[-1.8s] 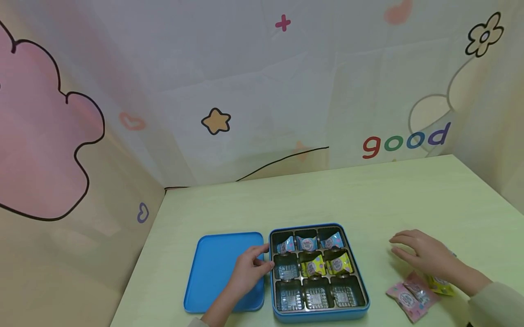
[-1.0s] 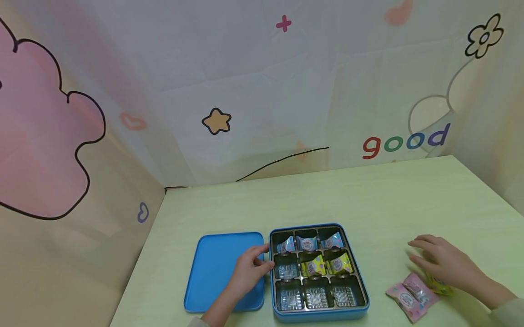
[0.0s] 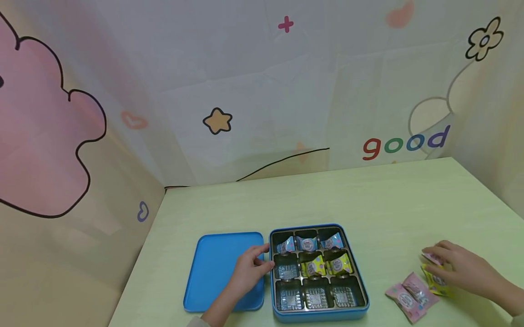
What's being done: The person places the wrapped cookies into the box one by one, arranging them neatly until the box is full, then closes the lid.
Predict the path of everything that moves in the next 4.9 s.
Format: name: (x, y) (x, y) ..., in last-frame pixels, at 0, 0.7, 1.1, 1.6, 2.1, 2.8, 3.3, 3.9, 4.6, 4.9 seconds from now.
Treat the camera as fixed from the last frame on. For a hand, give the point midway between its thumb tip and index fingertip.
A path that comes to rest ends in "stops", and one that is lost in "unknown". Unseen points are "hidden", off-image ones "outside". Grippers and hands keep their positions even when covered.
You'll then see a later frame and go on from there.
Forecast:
yellow wrapped cookie: (437, 282) (437, 282) (438, 280) (426, 279) (422, 277) (417, 271) (414, 262) (409, 256) (399, 251) (391, 250)
right hand: (414, 255) (424, 259) (424, 262) (420, 270) (415, 269) (410, 267) (408, 258) (405, 253) (393, 250) (385, 249)

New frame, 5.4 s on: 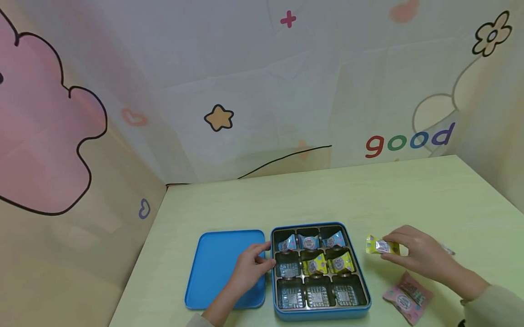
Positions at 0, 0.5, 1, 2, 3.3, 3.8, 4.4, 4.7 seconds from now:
yellow wrapped cookie: (382, 246) (369, 246) (354, 248) (334, 252) (310, 256) (302, 259) (296, 262) (292, 264)
right hand: (377, 245) (363, 243) (349, 245) (331, 248) (309, 251) (303, 255) (298, 258) (295, 259)

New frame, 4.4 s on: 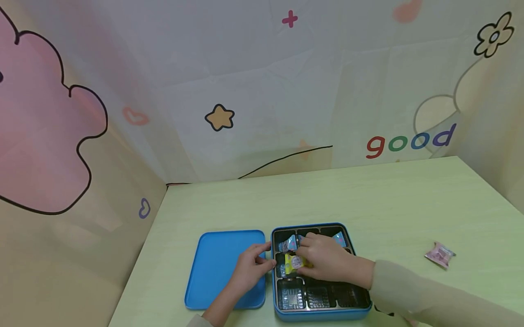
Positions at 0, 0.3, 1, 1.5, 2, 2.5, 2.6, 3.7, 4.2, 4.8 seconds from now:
right hand: (298, 259) (296, 260) (297, 257) (302, 256) (309, 253) (321, 249) (323, 249) (342, 246) (351, 247) (361, 251)

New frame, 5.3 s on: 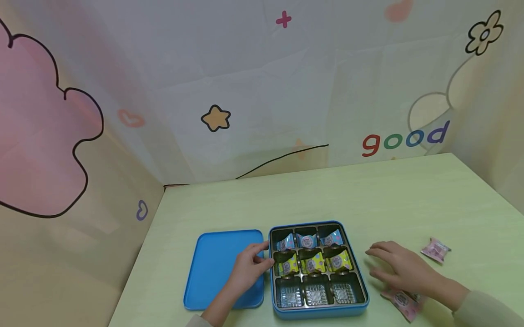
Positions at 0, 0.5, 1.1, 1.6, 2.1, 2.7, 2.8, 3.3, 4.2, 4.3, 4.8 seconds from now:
pink wrapped cookie: (402, 302) (402, 302) (399, 298) (399, 293) (395, 280) (390, 274) (389, 272) (388, 263) (382, 255) (380, 255) (373, 254)
right hand: (362, 256) (368, 266) (379, 277) (383, 279) (385, 272) (381, 267) (380, 265) (381, 257) (375, 251) (373, 250) (366, 250)

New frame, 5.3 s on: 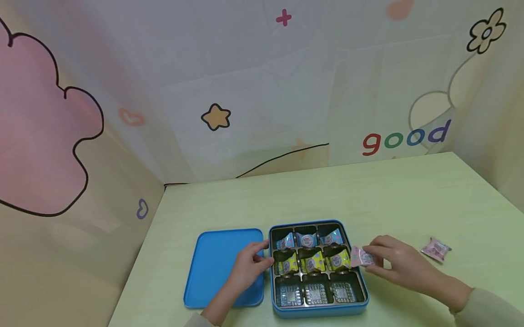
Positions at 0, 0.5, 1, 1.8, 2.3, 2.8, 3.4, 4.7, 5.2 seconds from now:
pink wrapped cookie: (364, 258) (357, 265) (353, 271) (349, 278) (348, 284) (347, 289) stops
right hand: (359, 254) (352, 260) (348, 267) (344, 271) (344, 277) (340, 281) (342, 277) (356, 260) (364, 253)

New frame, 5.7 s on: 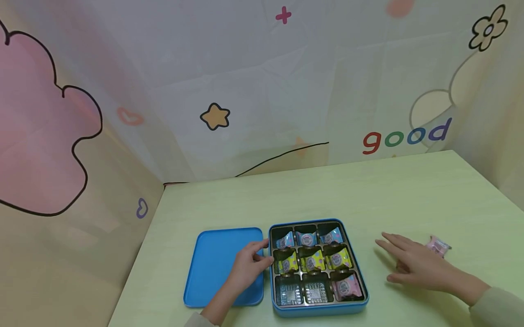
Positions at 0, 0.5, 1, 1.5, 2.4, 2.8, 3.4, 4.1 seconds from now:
pink wrapped cookie: (411, 266) (411, 266) (404, 266) (402, 264) (394, 250) (392, 250) stops
right hand: (373, 253) (383, 256) (390, 258) (389, 257) (382, 239) (383, 238) (390, 251) (386, 249)

